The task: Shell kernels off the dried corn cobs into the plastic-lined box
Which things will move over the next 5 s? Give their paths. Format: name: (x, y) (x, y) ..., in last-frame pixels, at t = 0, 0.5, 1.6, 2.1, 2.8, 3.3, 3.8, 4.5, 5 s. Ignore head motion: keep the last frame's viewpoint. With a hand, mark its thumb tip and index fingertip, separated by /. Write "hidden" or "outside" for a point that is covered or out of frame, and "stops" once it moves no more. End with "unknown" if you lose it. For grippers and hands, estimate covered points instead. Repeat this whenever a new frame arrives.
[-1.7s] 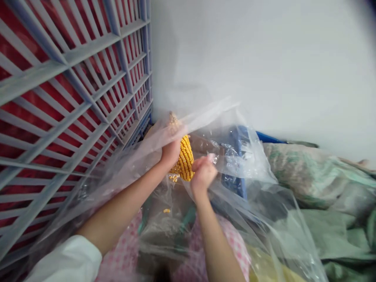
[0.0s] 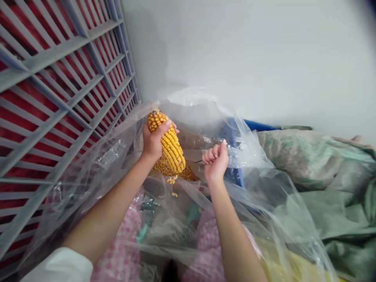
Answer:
dried yellow corn cob: (167, 142) (168, 147) (175, 158) (177, 160) (173, 152) (171, 154) (175, 155) (179, 159) (182, 161)
left hand: (169, 122)/(166, 121) (159, 118)/(163, 119) (168, 125)/(176, 128) (165, 121)/(174, 129) (163, 120)/(170, 123) (162, 120)/(169, 124) (165, 122)/(170, 124) (170, 127)/(178, 132) (170, 126)/(179, 131)
right hand: (227, 140)/(217, 157) (230, 144)/(222, 165) (178, 158)/(184, 170) (194, 150)/(185, 166) (180, 158)/(182, 168) (179, 159)/(180, 173) (190, 151)/(180, 168) (183, 153)/(183, 169) (197, 148)/(187, 169)

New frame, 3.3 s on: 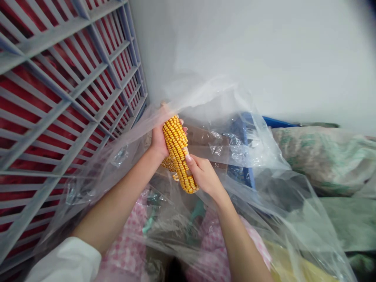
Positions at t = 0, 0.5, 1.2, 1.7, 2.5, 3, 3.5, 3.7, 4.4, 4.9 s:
dried yellow corn cob: (178, 150) (182, 151) (186, 156) (190, 158) (179, 150) (183, 153) (179, 148) (180, 149) (175, 145) (181, 146)
left hand: (168, 113)/(176, 118) (172, 115)/(177, 118) (177, 122)/(186, 127) (177, 120)/(187, 125) (170, 116)/(177, 122) (171, 115)/(179, 120) (170, 114)/(176, 116) (170, 113)/(177, 115) (158, 107)/(169, 109) (174, 114)/(181, 122)
right hand: (186, 156)/(186, 170) (199, 148)/(187, 165) (190, 150)/(190, 166) (206, 145)/(194, 166) (184, 155)/(189, 168) (201, 149)/(189, 166) (187, 157)/(189, 169) (198, 149)/(190, 168) (192, 158)/(185, 165) (206, 146)/(191, 159)

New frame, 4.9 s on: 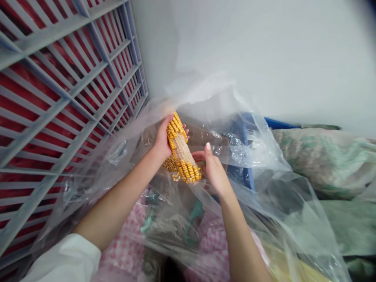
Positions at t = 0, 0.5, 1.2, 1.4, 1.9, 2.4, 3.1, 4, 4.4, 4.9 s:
dried yellow corn cob: (180, 146) (175, 138) (175, 139) (177, 140) (173, 136) (169, 134) (172, 137) (175, 142) (173, 136) (174, 137)
left hand: (173, 114)/(181, 122) (160, 106)/(175, 116) (162, 107)/(177, 115) (161, 106)/(176, 115) (160, 106)/(172, 116) (155, 104)/(168, 115) (153, 104)/(167, 114) (159, 107)/(174, 117) (152, 102)/(173, 112) (166, 107)/(179, 117)
right hand: (205, 146)/(190, 160) (188, 158)/(188, 168) (188, 157)/(189, 170) (198, 152)/(187, 167) (186, 157)/(190, 163) (190, 153)/(189, 166) (211, 146)/(187, 159) unknown

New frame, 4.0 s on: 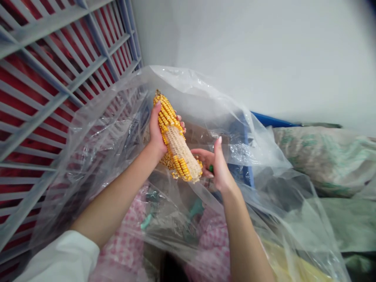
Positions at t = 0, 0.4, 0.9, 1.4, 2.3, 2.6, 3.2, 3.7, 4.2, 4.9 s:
dried yellow corn cob: (175, 139) (173, 133) (175, 134) (174, 135) (172, 128) (169, 125) (170, 132) (169, 127) (166, 119) (182, 127)
left hand: (159, 103)/(174, 113) (152, 98)/(173, 108) (166, 103)/(180, 113) (156, 100)/(175, 108) (159, 99)/(175, 107) (153, 101)/(173, 102) (143, 99)/(163, 106) (146, 98)/(167, 103) (138, 99)/(171, 105) (169, 111)/(189, 119)

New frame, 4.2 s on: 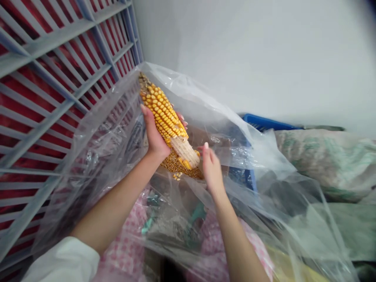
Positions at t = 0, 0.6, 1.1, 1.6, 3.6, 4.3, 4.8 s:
dried yellow corn cob: (168, 124) (184, 131) (179, 141) (174, 141) (177, 138) (178, 141) (179, 142)
left hand: (142, 105)/(173, 109) (172, 116)/(191, 123) (158, 110)/(178, 120) (159, 112)/(175, 120) (167, 108)/(175, 115) (172, 111)/(176, 118) (181, 114)/(181, 120)
right hand: (206, 146)/(197, 150) (193, 154)/(198, 155) (209, 148)/(209, 147) (186, 156)/(192, 170) (199, 151)/(186, 168) (207, 147)/(198, 154) (191, 153)/(192, 174)

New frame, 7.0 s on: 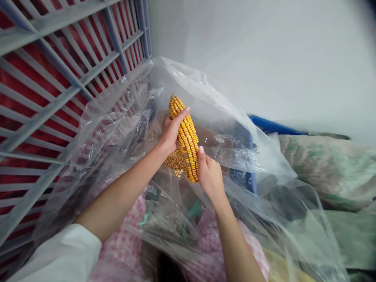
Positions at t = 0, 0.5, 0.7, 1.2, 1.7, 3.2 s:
dried yellow corn cob: (187, 139) (184, 139) (184, 139) (186, 141) (183, 134) (196, 144)
left hand: (189, 110)/(188, 115) (187, 109)/(189, 113) (188, 109)/(189, 115) (193, 113)/(192, 121) (189, 108)/(187, 112) (178, 103)/(192, 107)
right hand: (199, 150)/(194, 167) (199, 151)/(196, 171) (201, 150)/(196, 170) (196, 151)/(192, 169) (210, 144)/(191, 161) (219, 144)/(195, 157)

